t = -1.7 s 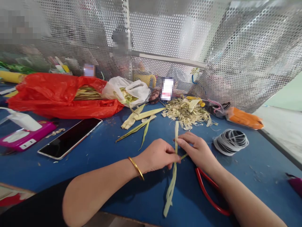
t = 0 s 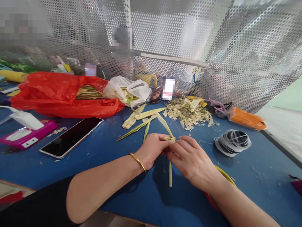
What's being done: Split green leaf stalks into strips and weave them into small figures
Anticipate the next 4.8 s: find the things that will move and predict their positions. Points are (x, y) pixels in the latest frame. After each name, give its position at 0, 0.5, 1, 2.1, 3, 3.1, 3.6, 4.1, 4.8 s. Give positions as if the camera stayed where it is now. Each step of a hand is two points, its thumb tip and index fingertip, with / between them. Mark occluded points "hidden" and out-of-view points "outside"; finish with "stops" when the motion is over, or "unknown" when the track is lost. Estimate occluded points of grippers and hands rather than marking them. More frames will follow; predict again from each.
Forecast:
pale green woven leaf strips: (171, 141) (177, 144) (177, 144) (171, 141) (175, 145) (176, 145) (176, 143) (174, 139) (180, 137)
left hand: (183, 144)/(178, 143) (179, 146)/(181, 147) (182, 146)/(176, 144) (173, 142)/(173, 141) (181, 152)/(180, 150) (180, 151)/(178, 148) (179, 146)/(179, 146) (173, 141)/(173, 141) (179, 142)/(177, 142)
right hand: (172, 155)/(170, 159) (179, 140)/(179, 146) (177, 140)/(178, 146) (176, 150)/(170, 151) (179, 140)/(185, 149) (179, 140)/(185, 149) (178, 139)/(182, 148) (184, 147)/(174, 145) (188, 132)/(188, 142)

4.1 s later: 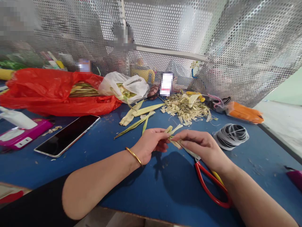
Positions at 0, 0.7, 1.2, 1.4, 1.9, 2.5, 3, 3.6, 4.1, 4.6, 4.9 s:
pale green woven leaf strips: (172, 135) (178, 132) (178, 132) (178, 133) (176, 135) (175, 136) (176, 137) (176, 147) (181, 158) (180, 156) (174, 141)
left hand: (172, 136)/(171, 136) (177, 137)/(176, 138) (175, 137)/(176, 137) (177, 137)/(176, 137) (178, 135)/(177, 137) (178, 137)/(177, 138) (175, 140)/(176, 142) (176, 148)/(175, 154) (180, 165)/(175, 170) (186, 162)/(175, 167) (180, 145)/(174, 152)
right hand: (182, 143)/(172, 141) (187, 128)/(186, 137) (190, 124)/(188, 130) (192, 123)/(191, 128) (178, 135)/(182, 145) (178, 137)/(183, 146) (178, 137)/(181, 147) (176, 136)/(177, 143) (176, 136)/(180, 145) (182, 129)/(183, 136) (179, 134)/(179, 140)

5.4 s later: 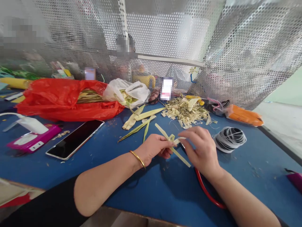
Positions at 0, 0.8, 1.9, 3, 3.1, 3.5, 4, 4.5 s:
pale green woven leaf strips: (173, 142) (168, 136) (170, 135) (171, 140) (174, 146) (175, 157) (176, 156) (171, 147)
left hand: (179, 144)/(173, 148) (179, 140)/(170, 144) (176, 136)/(173, 139) (179, 138)/(170, 144) (182, 143)/(171, 150) (186, 156)/(171, 162) (182, 151)/(170, 160) (178, 141)/(174, 148)
right hand: (181, 139)/(177, 137) (168, 154)/(167, 156) (168, 160)/(163, 165) (179, 140)/(176, 141) (181, 135)/(178, 138) (172, 141)/(176, 148) (180, 131)/(178, 137) (178, 141)/(179, 148)

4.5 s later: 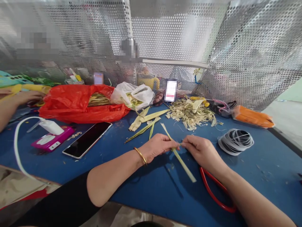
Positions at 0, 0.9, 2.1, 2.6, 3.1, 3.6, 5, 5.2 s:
pale green woven leaf strips: (176, 149) (177, 143) (176, 141) (175, 141) (182, 138) (176, 146) (177, 158) (178, 148)
left hand: (182, 143)/(179, 150) (182, 142)/(177, 146) (180, 144)/(178, 140) (180, 139)/(175, 138) (178, 139)/(186, 138) (183, 143)/(178, 150) (186, 157)/(181, 162) (185, 147)/(181, 152)
right hand: (183, 143)/(184, 150) (177, 150)/(182, 158) (175, 158)/(169, 160) (180, 145)/(182, 153) (195, 137)/(185, 135) (188, 141)/(182, 146) (185, 137)/(184, 133) (196, 130)/(195, 134)

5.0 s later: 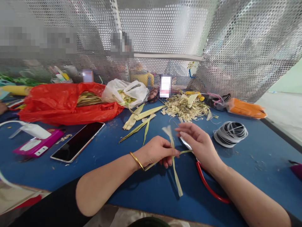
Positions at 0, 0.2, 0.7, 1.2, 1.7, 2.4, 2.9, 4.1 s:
pale green woven leaf strips: (173, 154) (173, 144) (180, 142) (178, 144) (178, 150) (171, 143) (170, 140) (174, 139)
left hand: (182, 152)/(177, 158) (180, 142)/(177, 148) (175, 133)/(172, 140) (179, 147)/(178, 150) (182, 153)/(173, 162) (177, 138)/(172, 149) (176, 141)/(180, 138) (178, 138)/(179, 137)
right hand: (180, 133)/(179, 129) (191, 125)/(190, 128) (180, 131)/(184, 140) (176, 135)/(180, 142) (176, 137)/(178, 141) (177, 145)/(175, 145) (178, 142)/(174, 141) (178, 139)/(179, 144)

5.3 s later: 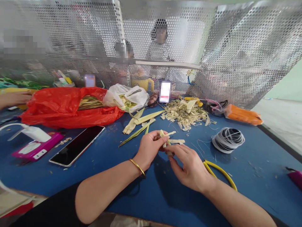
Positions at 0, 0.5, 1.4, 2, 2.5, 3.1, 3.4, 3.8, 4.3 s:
pale green woven leaf strips: (167, 139) (172, 144) (176, 147) (175, 145) (175, 146) (175, 146) (172, 140) (167, 136) (169, 135)
left hand: (172, 136)/(169, 135) (180, 146)/(178, 150) (179, 147)/(174, 156) (180, 148)/(178, 150) (179, 148)/(180, 148) (184, 154)/(180, 149) (175, 144)/(174, 145) (167, 135)/(166, 139) (169, 136)/(167, 139)
right hand: (173, 158)/(162, 152) (179, 144)/(176, 147) (178, 141)/(184, 150) (178, 141)/(185, 149) (178, 141)/(184, 149) (176, 141)/(180, 149) (175, 139)/(176, 139) (176, 145)/(175, 133) (176, 142)/(178, 137)

